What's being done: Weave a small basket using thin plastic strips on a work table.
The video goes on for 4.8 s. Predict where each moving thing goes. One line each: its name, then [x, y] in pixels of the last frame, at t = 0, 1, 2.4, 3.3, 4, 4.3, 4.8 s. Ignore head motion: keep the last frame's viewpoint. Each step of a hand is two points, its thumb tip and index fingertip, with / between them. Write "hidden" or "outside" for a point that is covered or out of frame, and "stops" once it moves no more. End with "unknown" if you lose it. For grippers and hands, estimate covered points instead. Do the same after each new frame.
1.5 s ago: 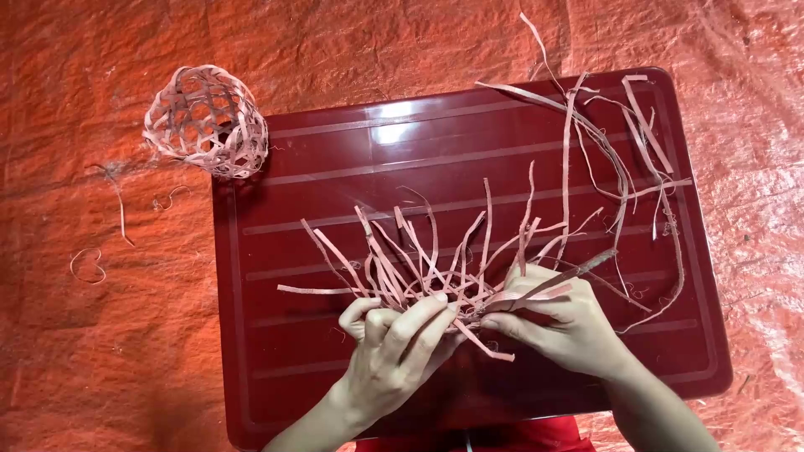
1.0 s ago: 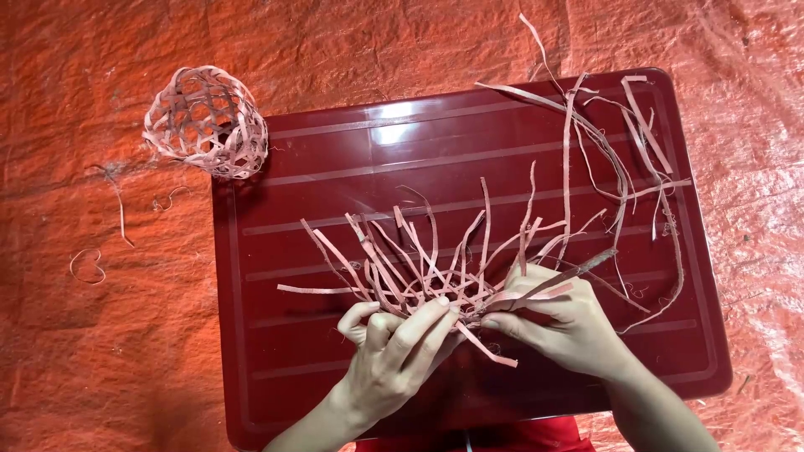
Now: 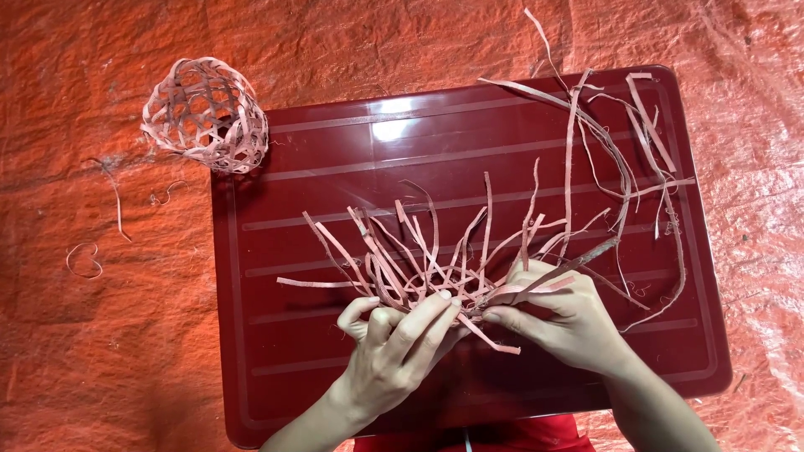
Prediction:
partly woven pink strip basket with loose ends: [441, 288] [439, 288] [432, 275] [431, 273] [438, 291] [439, 297] [440, 304]
left hand: [473, 327]/[457, 305] [472, 326]/[456, 303] [452, 317]/[464, 314] [437, 302]/[444, 303] [456, 330]/[473, 332] [465, 339]/[461, 335] [458, 344]/[433, 320]
right hand: [486, 315]/[486, 304] [488, 314]/[484, 308] [489, 324]/[477, 313] [487, 322]/[475, 307] [487, 315]/[491, 308] [494, 319]/[478, 310] [464, 368]/[460, 304]

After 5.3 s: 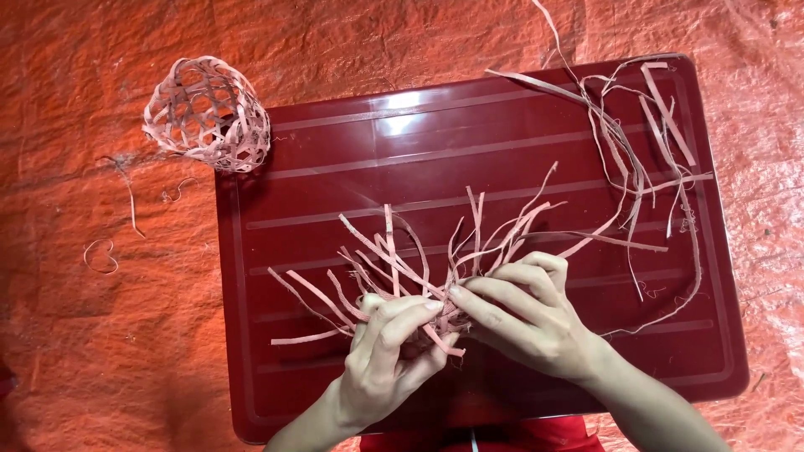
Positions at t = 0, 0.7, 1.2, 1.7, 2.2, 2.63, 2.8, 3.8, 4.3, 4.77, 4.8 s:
partly woven pink strip basket with loose ends: [440, 301] [441, 302] [446, 303] [443, 299] [441, 293] [435, 293] [439, 291] [460, 327] stops
left hand: [454, 331]/[433, 311] [452, 333]/[433, 319] [451, 337]/[433, 324] [450, 330]/[435, 315] [449, 328]/[443, 308] [459, 340]/[423, 364] [479, 372]/[490, 372] [460, 360]/[471, 367] [449, 338]/[460, 354] [471, 369]/[470, 378] [476, 373]/[475, 385]
right hand: [460, 319]/[454, 292] [464, 323]/[471, 301] [467, 330]/[466, 311] [466, 320]/[458, 298] [466, 314]/[456, 286] [486, 310]/[472, 285] [485, 317]/[467, 307] [489, 370]/[503, 365] [473, 352]/[478, 351] [490, 384]/[478, 365] [489, 389]/[476, 367]

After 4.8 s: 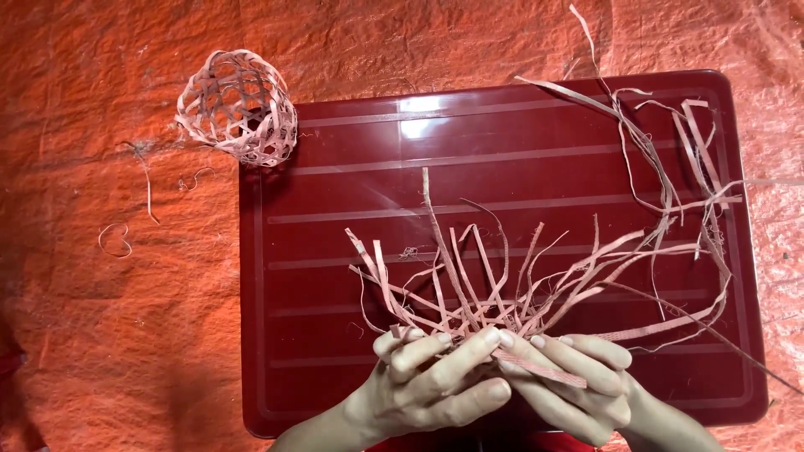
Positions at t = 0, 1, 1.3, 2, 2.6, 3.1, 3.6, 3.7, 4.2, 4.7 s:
partly woven pink strip basket with loose ends: [480, 324] [464, 300] [471, 309] [470, 303] [467, 305] [467, 295] [449, 280] stops
left hand: [498, 372]/[500, 383] [451, 328]/[444, 310] [461, 335]/[460, 306] [470, 327]/[480, 302] [479, 338]/[503, 335] [492, 339]/[516, 348] [478, 324]/[480, 304] [453, 310]/[477, 294] stops
right hand: [513, 389]/[499, 366] [529, 408]/[517, 377] [577, 312]/[557, 293] [518, 318]/[523, 306] [508, 311]/[497, 271] [530, 319]/[532, 320] [525, 324]/[519, 305] [521, 324]/[509, 304] [534, 291]/[539, 275] [517, 302]/[527, 308]

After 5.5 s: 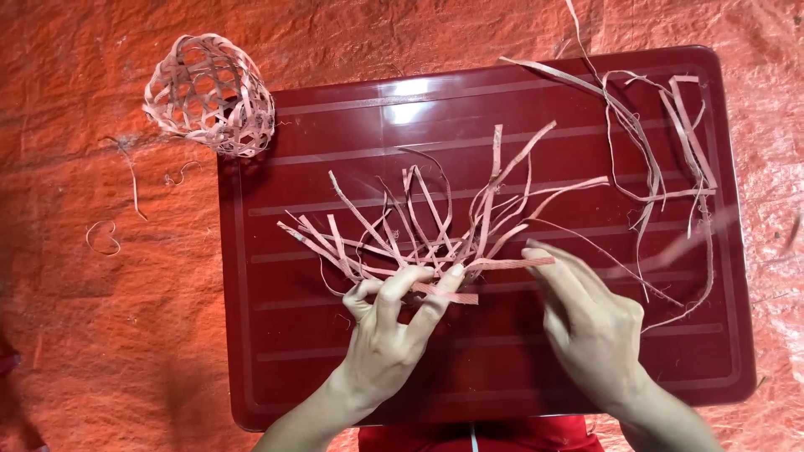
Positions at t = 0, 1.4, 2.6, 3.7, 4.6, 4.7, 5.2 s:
partly woven pink strip basket with loose ends: [437, 266] [443, 275] [435, 285] [446, 288] [449, 285] [450, 282] [436, 261]
left hand: [419, 288]/[454, 271] [460, 308]/[462, 280] [447, 318]/[453, 287] [442, 301]/[457, 300] [453, 309]/[454, 315] [450, 300]/[458, 303] [438, 308]/[399, 288]
right hand: [550, 275]/[527, 257] [481, 309]/[471, 298] [471, 316]/[464, 301] [488, 318]/[496, 294] [489, 323]/[488, 297] [489, 314]/[492, 292] [513, 335]/[537, 379]

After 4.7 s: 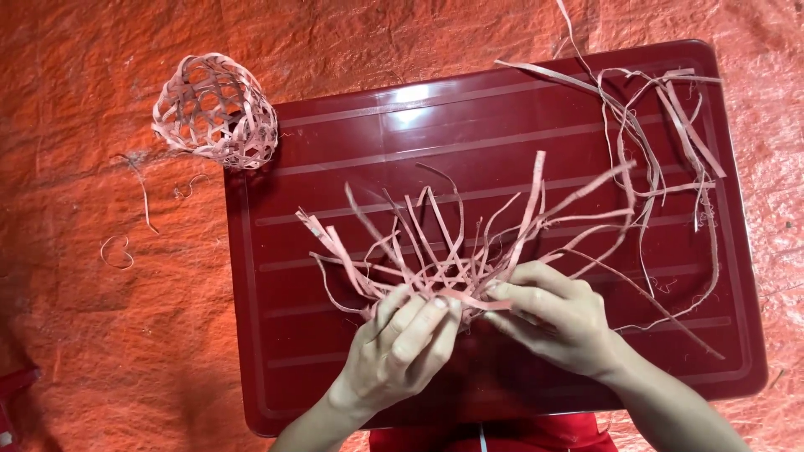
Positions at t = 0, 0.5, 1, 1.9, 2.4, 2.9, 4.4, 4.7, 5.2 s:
partly woven pink strip basket with loose ends: [448, 286] [433, 266] [455, 293] [468, 292] [460, 288] [462, 294] [438, 280] stops
left hand: [448, 304]/[456, 308] [437, 313]/[398, 295] [467, 316]/[410, 279] [477, 312]/[468, 302] [467, 316]/[469, 316] [469, 328]/[466, 304] [449, 312]/[450, 302] [462, 316]/[457, 300] [468, 317]/[460, 307]
right hand: [489, 317]/[490, 295] [513, 337]/[536, 381] [525, 299]/[523, 290] [503, 323]/[472, 303] [486, 323]/[491, 324] [479, 327]/[482, 319] [491, 317]/[492, 307] [475, 354]/[472, 317] [491, 338]/[465, 327]

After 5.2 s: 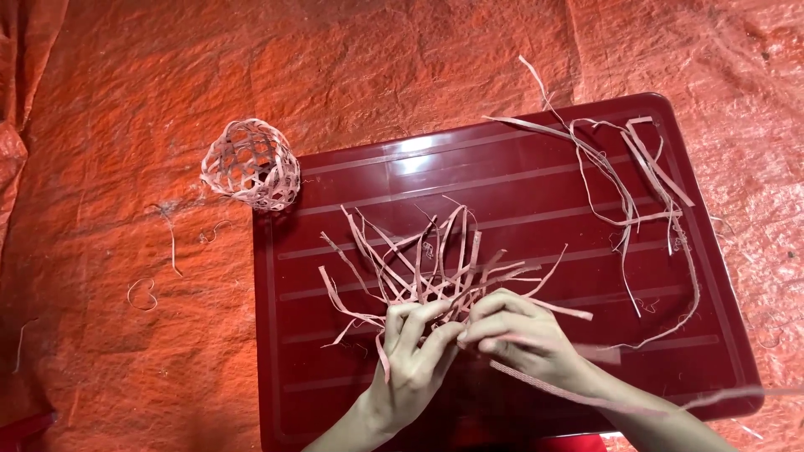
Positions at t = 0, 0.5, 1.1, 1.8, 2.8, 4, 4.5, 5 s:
partly woven pink strip basket with loose ends: [436, 298] [431, 296] [426, 285] [433, 296] [449, 306] stops
left hand: [464, 332]/[457, 323] [460, 332]/[455, 315] [463, 335]/[444, 293] [450, 325]/[449, 297] [465, 338]/[447, 310] [458, 341]/[452, 339] [455, 327]/[453, 293] [462, 327]/[454, 309]
right hand: [483, 347]/[462, 339] [512, 342]/[502, 341] [507, 361]/[460, 325] [472, 336]/[467, 314] [468, 344]/[459, 331] [470, 336]/[461, 333] [463, 334]/[468, 339] [471, 326]/[465, 333]

